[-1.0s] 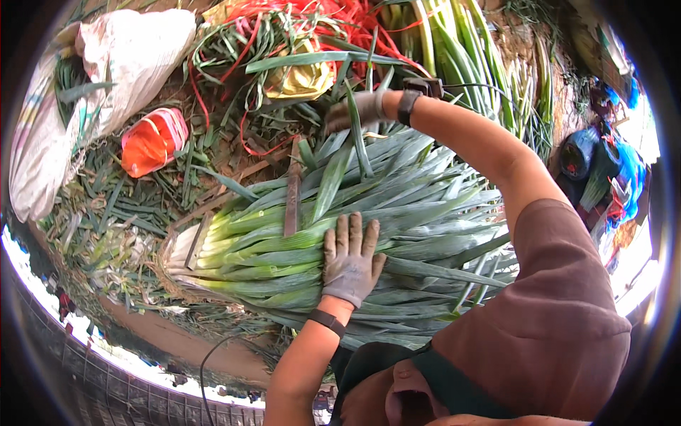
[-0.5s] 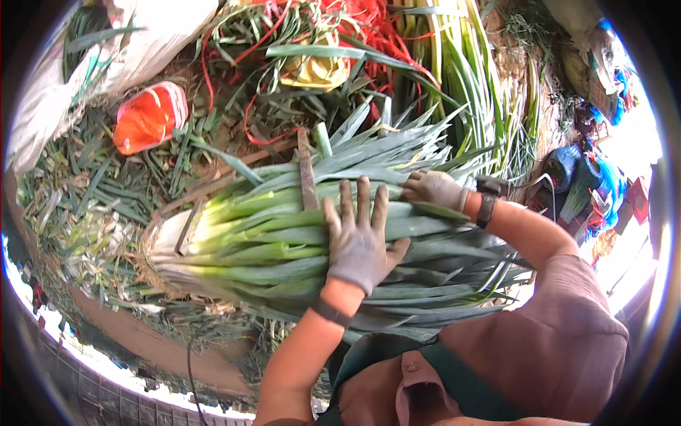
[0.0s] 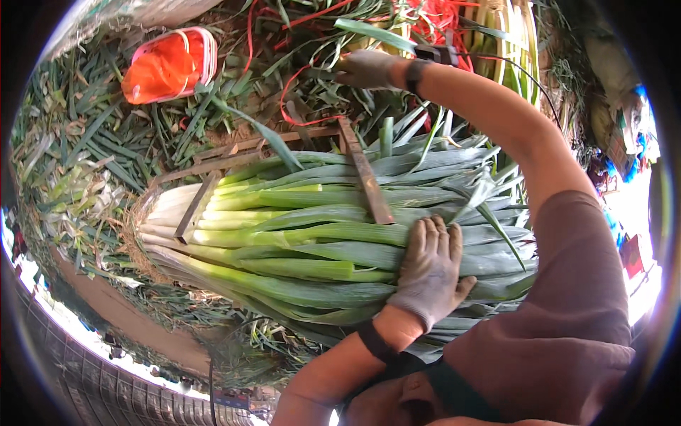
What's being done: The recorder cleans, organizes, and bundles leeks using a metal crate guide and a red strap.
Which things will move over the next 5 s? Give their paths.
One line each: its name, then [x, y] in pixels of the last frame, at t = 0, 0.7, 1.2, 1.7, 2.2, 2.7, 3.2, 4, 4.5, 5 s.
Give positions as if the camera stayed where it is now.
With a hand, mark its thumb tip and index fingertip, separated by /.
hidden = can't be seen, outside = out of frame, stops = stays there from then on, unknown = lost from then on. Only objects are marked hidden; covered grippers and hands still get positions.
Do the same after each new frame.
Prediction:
long red plastic strap: [284, 106] [302, 94] [408, 232] [585, 196] [539, 290] [598, 243] [521, 46] hidden hidden hidden
left hand: [470, 273]/[453, 221] [466, 270]/[451, 220] [449, 256]/[432, 212] [424, 239]/[421, 196] [395, 220]/[397, 180] [395, 228]/[399, 187] [421, 223]/[422, 184] [387, 190]/[386, 154] [364, 237]/[354, 210] [372, 247]/[360, 222]
right hand: [339, 79]/[345, 77] [320, 91]/[318, 83] [445, 223]/[432, 209] [617, 260]/[609, 252] [507, 331]/[503, 332] [598, 209]/[594, 201] unknown

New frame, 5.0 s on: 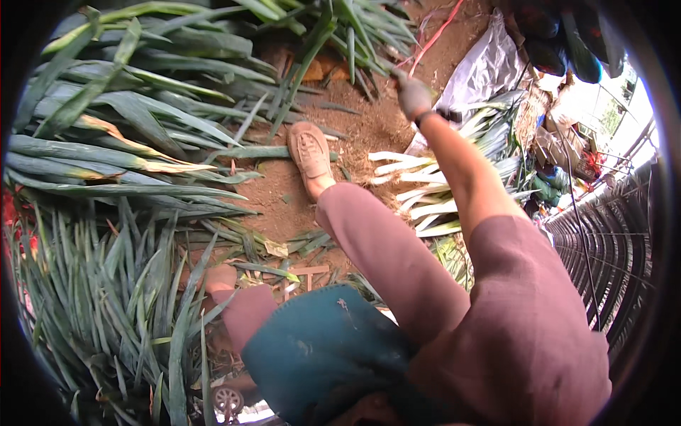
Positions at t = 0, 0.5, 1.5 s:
red plastic strap: [434, 38] [450, 45] hidden
left hand: [169, 356]/[146, 348] [131, 370]/[109, 364] unknown
right hand: [398, 84]/[398, 81] [447, 132]/[448, 125] unknown

